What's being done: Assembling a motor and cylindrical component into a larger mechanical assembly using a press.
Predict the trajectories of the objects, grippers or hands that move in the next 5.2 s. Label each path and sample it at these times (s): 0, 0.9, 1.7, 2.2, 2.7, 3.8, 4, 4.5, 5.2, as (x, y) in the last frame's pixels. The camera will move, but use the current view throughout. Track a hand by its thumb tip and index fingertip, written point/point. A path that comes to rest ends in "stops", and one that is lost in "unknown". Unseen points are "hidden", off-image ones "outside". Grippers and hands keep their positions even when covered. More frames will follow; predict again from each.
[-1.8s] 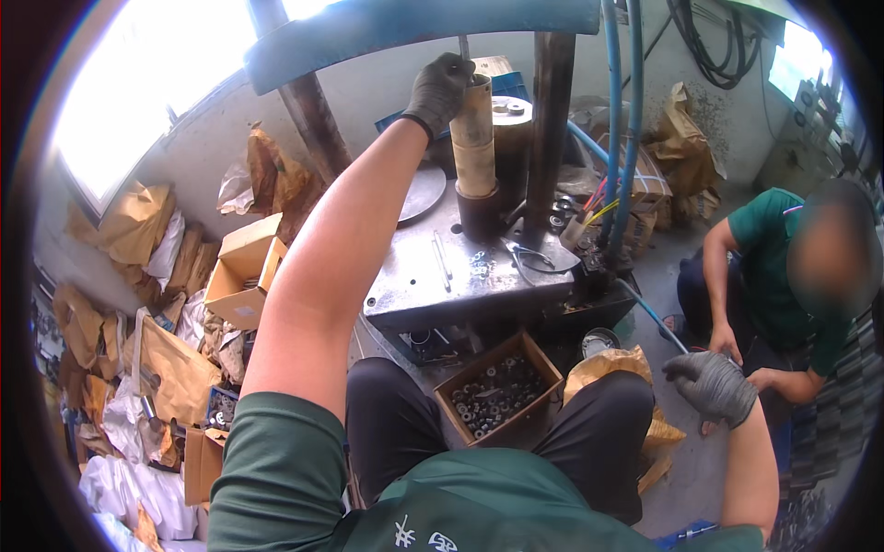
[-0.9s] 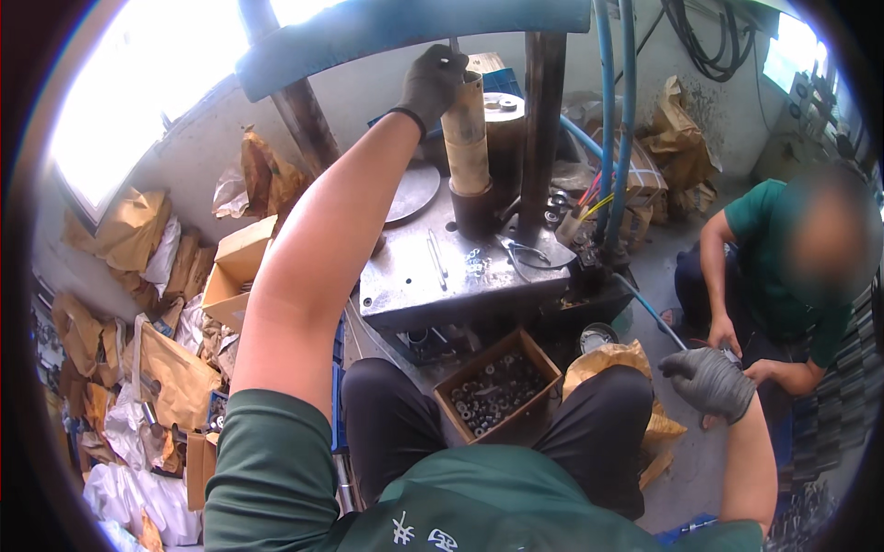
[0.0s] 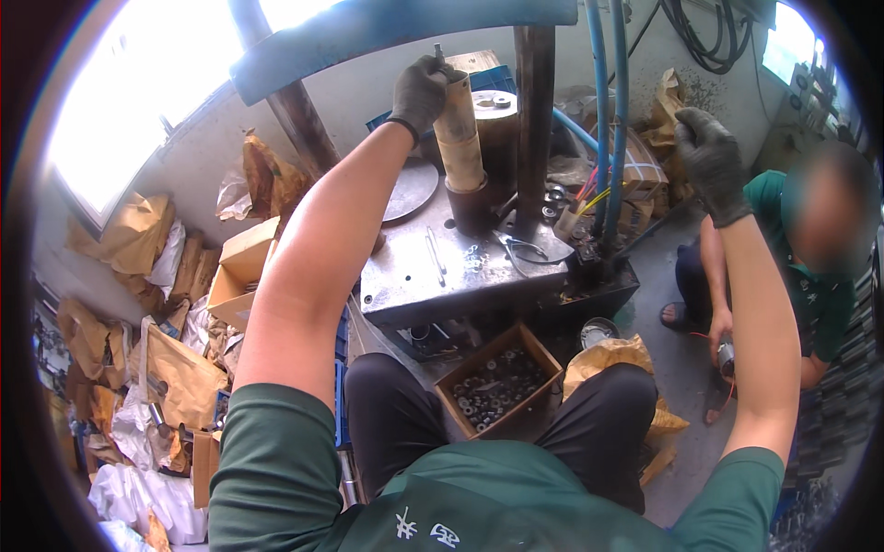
beige metal tube: (457, 132) (399, 159) (399, 347) (413, 375) (412, 368) stops
steel shaft with bearing: (439, 54) (309, 91) (228, 331) (310, 386) (359, 385) (327, 360) stops
blue press lever with ball knob: (660, 221) (645, 287) (658, 302) stops
dark steel sleeve: (470, 210) (470, 210) (470, 210) (470, 210) (470, 210) (479, 203) (473, 206) (459, 166) (537, 201)
brown motor stator with wires: hidden hidden hidden hidden hidden hidden hidden (472, 214) (455, 205)
left hand: (452, 67)/(449, 69) (330, 98)/(340, 99) (210, 303)/(216, 289) (306, 374)/(306, 370) (366, 380)/(363, 379) (306, 288)/(317, 278) (420, 220)/(425, 217) (434, 205)/(454, 212) (453, 200)/(454, 191)
right hand: (683, 122)/(680, 113) (665, 307)/(668, 275) (387, 353)/(391, 299) (416, 381)/(401, 353) (440, 381)/(429, 357) (463, 195)/(462, 153) (460, 194)/(462, 166) (457, 151)/(474, 115) (586, 195)/(554, 189)

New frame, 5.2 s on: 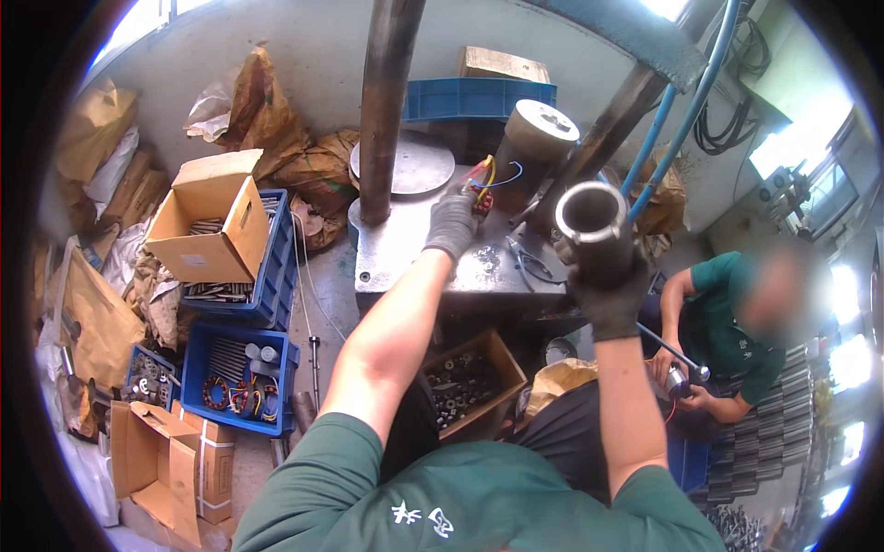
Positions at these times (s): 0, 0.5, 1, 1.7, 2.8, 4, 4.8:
dark steel sleeve: (597, 232) (584, 332) (571, 321) (504, 332) (512, 331) (483, 346) (495, 300)
brown motor stator with wires: (477, 199) (400, 243) stops
short steel rod: hidden (547, 224) (547, 224) (547, 224) (563, 206) (554, 241) (526, 224)
left hand: (481, 195)/(483, 185) (392, 260)/(391, 239) (565, 377)/(594, 335) (518, 330)/(504, 291) (527, 351)/(507, 300) (505, 333)/(492, 315) (451, 267)/(485, 271)
right hand: (640, 243)/(611, 226) (602, 313)/(578, 296) (606, 324)/(573, 303) (553, 341)/(514, 328) (577, 215)/(579, 201) (572, 253)/(567, 241) (536, 299)/(540, 245)

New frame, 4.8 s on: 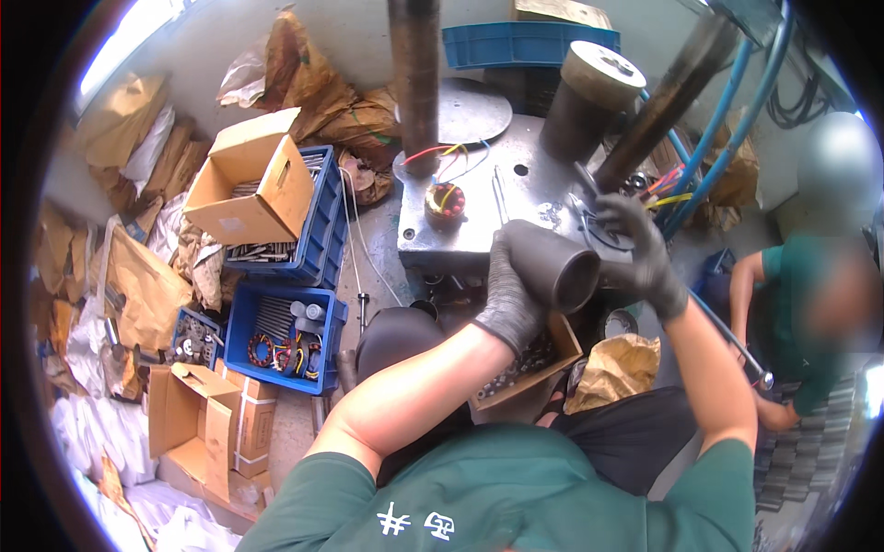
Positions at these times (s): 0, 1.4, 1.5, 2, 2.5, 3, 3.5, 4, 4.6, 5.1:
dark steel sleeve: (550, 265) (547, 152) stops
brown motor stator with wires: (445, 207) (443, 207) (443, 208) (708, 392) (667, 463) (629, 489) hidden hidden hidden (673, 503)
silver motor stator with wires: (727, 360) (727, 360) (727, 360) (727, 360) (727, 360) (727, 360) (727, 360) (722, 369) (733, 409) (753, 464)
left hand: (500, 226)/(540, 232) (365, 211)/(380, 199) (367, 210)/(380, 196) (413, 217)/(425, 209) (447, 241)/(454, 226) (464, 254)/(466, 243) (477, 267)/(478, 252) (526, 285)/(527, 267) (536, 296)/(535, 273) (515, 289)/(521, 271)
right hand: (595, 270)/(602, 207) (432, 161)/(431, 174) (457, 151)/(442, 173) (774, 368)/(753, 368) (696, 455)/(683, 457) (651, 490)/(640, 492) (649, 440)/(646, 435) (713, 366)/(728, 355) (734, 414)/(729, 401) (751, 489)/(756, 451)

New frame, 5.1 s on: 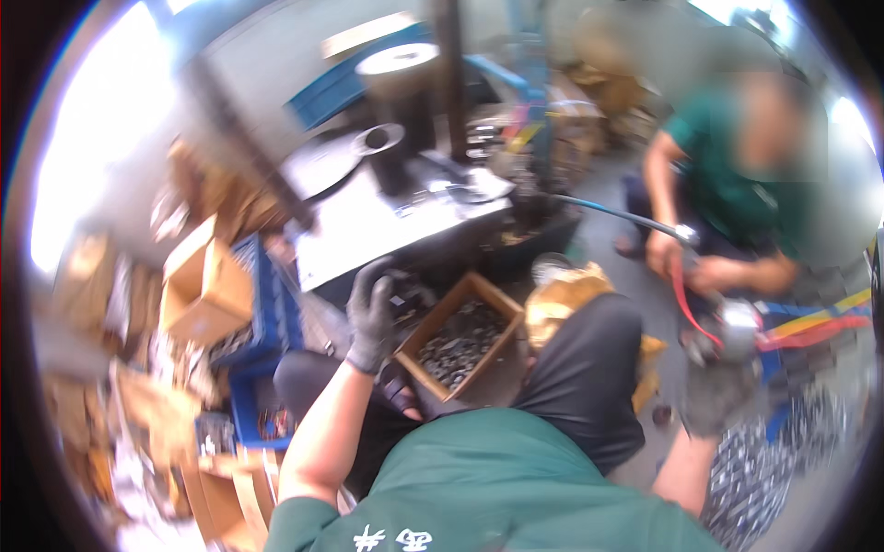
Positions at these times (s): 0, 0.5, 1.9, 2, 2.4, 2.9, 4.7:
beige metal tube: (370, 341) (370, 341) (363, 343) (354, 342) (333, 333) (415, 244) (510, 261)
silver motor stator with wires: (732, 331) (637, 215) (566, 241) (572, 242) (584, 244) (600, 253) (613, 253)
left hand: (384, 279)/(389, 263) (296, 314)/(297, 312) (383, 337)/(367, 334) (377, 337)/(355, 334) (358, 338)/(326, 320) (381, 229)/(401, 221) (525, 297)/(508, 240)
right hand: (752, 360)/(737, 317) (684, 235)/(610, 199) (586, 264)/(577, 244) (594, 268)/(585, 244) (599, 272)/(593, 245) (607, 270)/(603, 247) (642, 254)/(620, 237)

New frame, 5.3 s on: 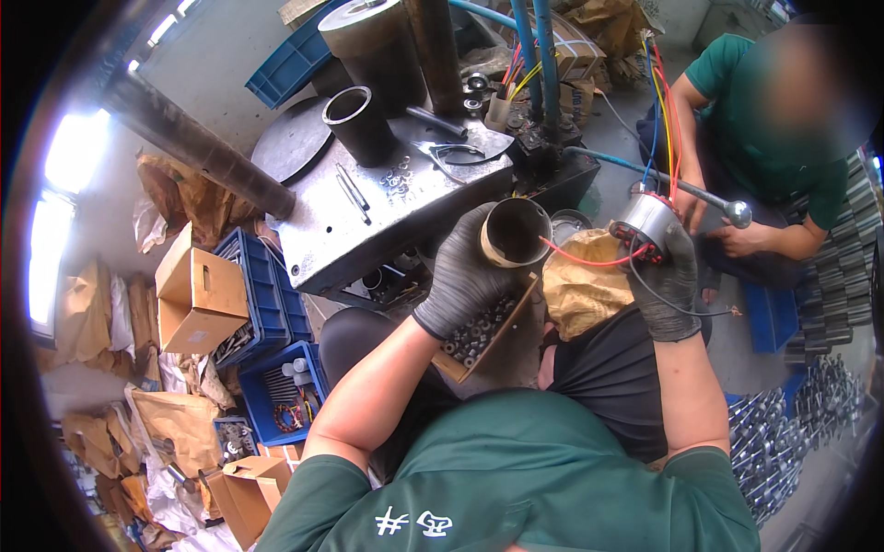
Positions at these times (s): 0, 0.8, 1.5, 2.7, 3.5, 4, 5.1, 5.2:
beige metal tube: (514, 236) (516, 247) (437, 235) (461, 246) (467, 258) (456, 275) (281, 274) (282, 271)
silver motor stator with wires: (646, 228) (646, 234) (621, 232) (567, 226) stops
left hand: (535, 268)/(504, 210) (537, 281)/(510, 219) (472, 262)/(433, 209) (492, 281)/(453, 220) (473, 281)/(444, 228) (461, 297)/(438, 250) (316, 283)/(280, 249) (313, 281)/(280, 249)
right hand: (668, 234)/(650, 206) (668, 233)/(646, 207) (608, 256)/(604, 223) (561, 236)/(574, 212) (670, 270)/(671, 250) (671, 396)/(667, 398) (471, 261)/(466, 260) (484, 282)/(478, 281)

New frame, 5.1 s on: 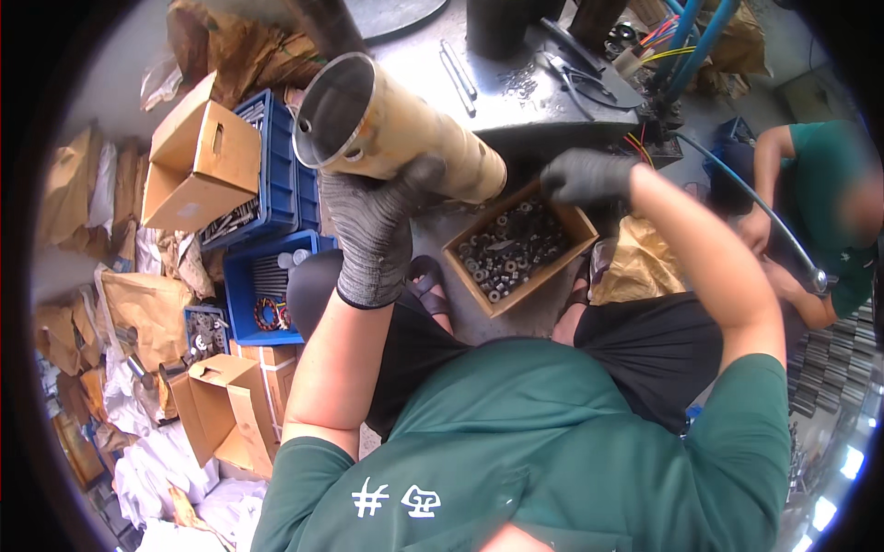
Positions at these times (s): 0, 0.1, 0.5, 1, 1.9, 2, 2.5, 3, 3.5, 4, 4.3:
beige metal tube: (398, 134) (402, 130) (440, 131) (582, 160) (595, 186) (585, 190) (521, 208) (513, 212) stops
round metal end cap: hidden hidden hidden (690, 222) (710, 224) (706, 224) (705, 213) (701, 215) (674, 218) (611, 223) (607, 194)
left hand: (442, 163)/(381, 104) (437, 159)/(381, 103) (488, 161)/(431, 104) (594, 189)/(561, 122) (600, 216)/(584, 152) (591, 219)/(575, 160) (532, 222)/(512, 192) (524, 219)/(501, 200) (493, 215)/(456, 183) (625, 244)/(616, 200) (599, 171)/(610, 180)
right hand: (558, 199)/(548, 195) (552, 223)/(543, 219) (515, 234)/(523, 213) (691, 230)/(674, 205) (722, 228)/(711, 216) (719, 227)/(708, 214) (703, 226)/(698, 209) (679, 225)/(684, 200) (654, 235)/(688, 200) (633, 221)/(630, 203) (648, 203)/(660, 184)

